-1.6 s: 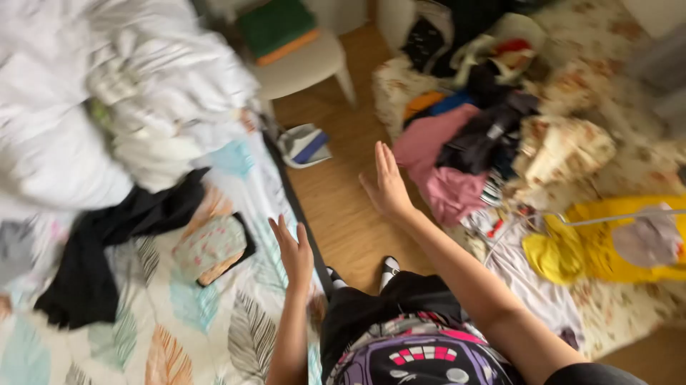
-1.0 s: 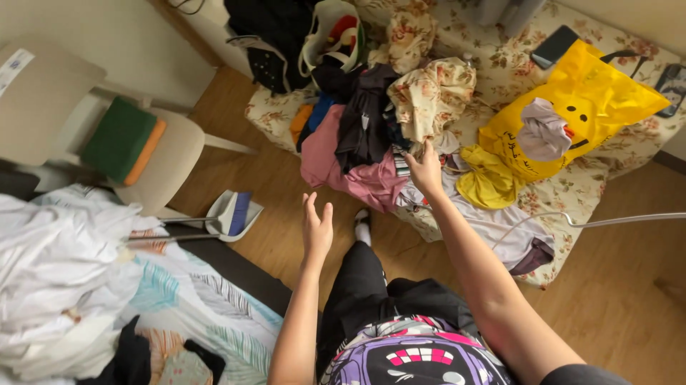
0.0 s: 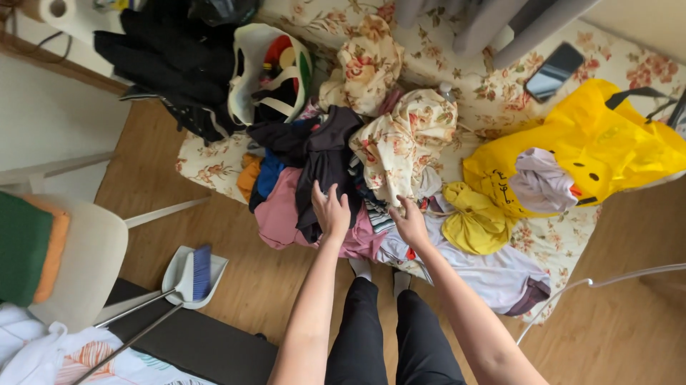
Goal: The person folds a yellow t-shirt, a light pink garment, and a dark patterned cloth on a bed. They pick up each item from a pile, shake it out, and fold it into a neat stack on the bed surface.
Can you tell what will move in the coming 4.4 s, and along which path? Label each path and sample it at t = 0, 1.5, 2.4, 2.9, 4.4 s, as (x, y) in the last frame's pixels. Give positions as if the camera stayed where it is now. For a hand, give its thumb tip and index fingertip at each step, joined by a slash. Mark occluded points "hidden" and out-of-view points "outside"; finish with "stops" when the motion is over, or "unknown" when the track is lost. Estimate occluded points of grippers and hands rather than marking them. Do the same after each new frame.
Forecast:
yellow t-shirt: (475, 221) (419, 198) (339, 256) (252, 317) outside
left hand: (346, 197)/(336, 184) (411, 202)/(406, 196) (258, 323)/(242, 339) outside outside
right hand: (389, 209)/(396, 195) (428, 200)/(432, 199) (399, 274)/(396, 249) (225, 351)/(206, 319) outside

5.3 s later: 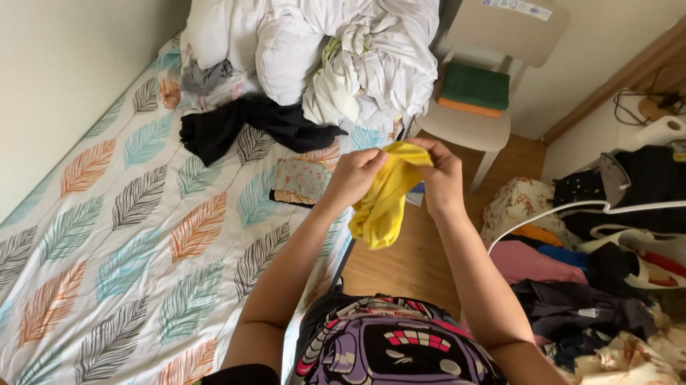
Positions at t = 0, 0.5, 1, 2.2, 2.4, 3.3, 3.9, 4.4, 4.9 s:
yellow t-shirt: (386, 195) (386, 195) (372, 195) (407, 205) (400, 207) (390, 205) (402, 255) (371, 283) (371, 283)
left hand: (388, 156)/(382, 169) (367, 163)/(371, 162) (427, 163)/(429, 192) (405, 175)/(399, 174) (400, 168)/(400, 172) (403, 177)/(390, 140) (406, 201)/(400, 195) (392, 223)/(389, 219) (390, 233)/(390, 230)
right hand: (411, 159)/(410, 141) (422, 158)/(421, 137) (374, 197)/(371, 190) (425, 173)/(425, 152) (412, 178)/(427, 153) (420, 150)/(417, 148) (404, 300)/(393, 301) (416, 225)/(412, 223) (438, 238)/(435, 237)

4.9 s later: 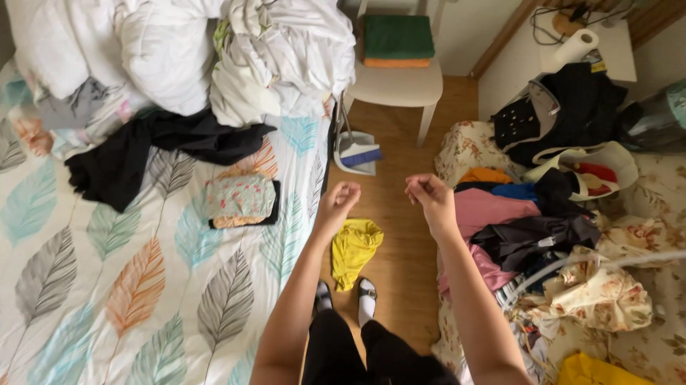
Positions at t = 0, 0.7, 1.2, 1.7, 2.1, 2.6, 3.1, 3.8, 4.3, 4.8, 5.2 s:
yellow t-shirt: (354, 249) (354, 249) (354, 249) (346, 259) (347, 242) (382, 223) (422, 367) (386, 317) (376, 297) (397, 335) (321, 277)
left hand: (361, 191)/(359, 188) (366, 208)/(366, 206) (352, 240)/(352, 239) (352, 267)/(352, 255) (359, 255)/(355, 248) (387, 211)/(382, 207) (371, 188)/(396, 169) (377, 155)/(389, 133) (345, 162)/(306, 148) (373, 190)/(375, 156) (313, 159)/(334, 141)
right hand: (412, 182)/(409, 181) (388, 218)/(391, 215) (370, 252)/(374, 245) (367, 274)/(369, 265) (363, 246)/(362, 243) (382, 220)/(389, 189) (426, 205)/(423, 203) (360, 245)/(378, 225) (417, 194)/(410, 207) (404, 209)/(398, 164) (372, 232)/(370, 213)

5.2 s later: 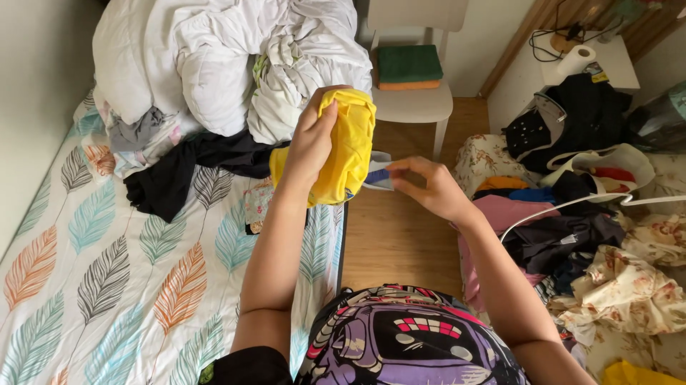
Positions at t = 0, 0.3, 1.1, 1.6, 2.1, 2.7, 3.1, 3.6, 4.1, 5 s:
yellow t-shirt: (340, 150) (354, 152) (394, 176) (369, 187) (378, 177) (369, 157) (393, 175) (373, 169) (342, 147) (325, 167)
left hand: (337, 98)/(354, 89) (347, 97)/(366, 87) (394, 141)/(387, 136) (399, 162)/(392, 150) (379, 121)/(382, 120) (379, 132)/(358, 99) (399, 125)/(398, 119) (362, 88)/(358, 86) (279, 109)/(276, 112) (248, 113)/(258, 133)
right hand: (389, 187)/(387, 170) (360, 204)/(357, 182) (395, 131)/(400, 123) (390, 141)/(393, 140) (395, 139)/(399, 141) (424, 100)/(428, 94) (407, 108)/(412, 100) (423, 183)/(421, 175) (456, 118)/(468, 89) (443, 139)/(445, 110)

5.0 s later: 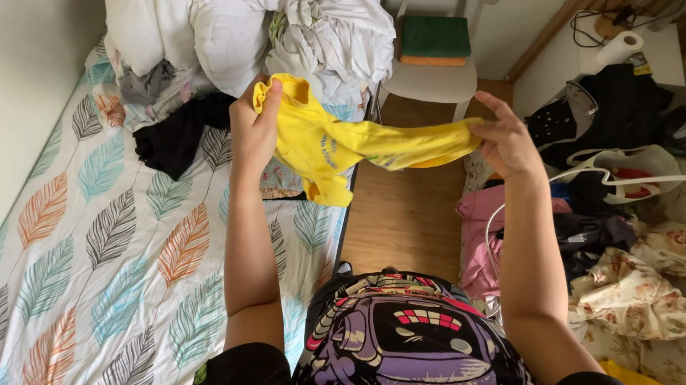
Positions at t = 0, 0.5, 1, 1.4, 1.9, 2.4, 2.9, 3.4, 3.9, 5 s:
yellow t-shirt: (348, 142) (394, 165) (388, 208) (333, 248) (240, 200) (283, 249) (283, 258) (293, 263) (286, 262) (275, 253)
left hand: (275, 77)/(283, 100) (292, 106)/(298, 127) (296, 213)/(295, 218) (234, 253)/(241, 264) (157, 222)/(169, 220) (233, 290)/(236, 297) (247, 270)/(241, 284) (244, 219)/(241, 238) (225, 226)/(226, 229) (213, 225)/(216, 230)
right hand: (476, 123)/(481, 91) (506, 110)/(510, 103) (469, 140)/(472, 138) (408, 180)/(411, 175) (337, 194)/(345, 194) (352, 289)/(352, 286) (342, 261)/(349, 255) (338, 224)/(342, 221) (366, 221)/(364, 224) (355, 211)/(356, 211)

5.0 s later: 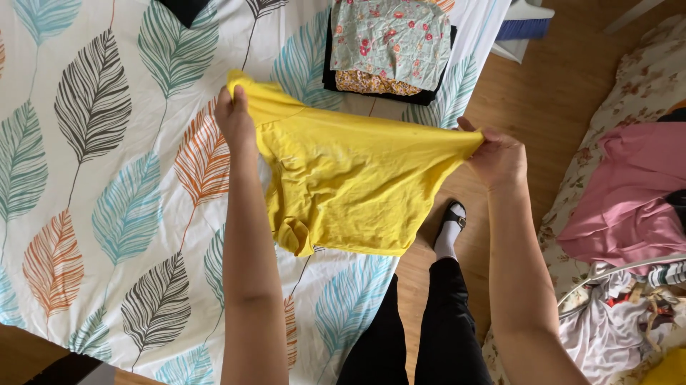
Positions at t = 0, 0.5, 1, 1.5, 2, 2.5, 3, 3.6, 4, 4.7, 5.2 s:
yellow t-shirt: (345, 176) (355, 158) (356, 156) (360, 160) (352, 160) (349, 166) (351, 155) (352, 156) (356, 159) (347, 157) (339, 159)
left hand: (239, 86)/(243, 92) (311, 154)/(301, 148) (283, 245)/(288, 238) (270, 174)/(259, 176) (262, 185)/(243, 185) (253, 234)/(255, 248) (250, 161)/(246, 157) (254, 169)/(255, 173) (265, 174)/(258, 179) (255, 157)/(250, 155) (249, 177)/(263, 167)
right hand: (486, 133)/(487, 133) (427, 176)/(431, 174) (427, 216)/(431, 218) (430, 220)/(425, 227) (435, 235)/(443, 232) (428, 252)/(426, 244) (435, 194)/(439, 192) (439, 182)/(444, 187) (435, 183)/(444, 185) (293, 164)/(303, 157) (292, 182)/(286, 183)

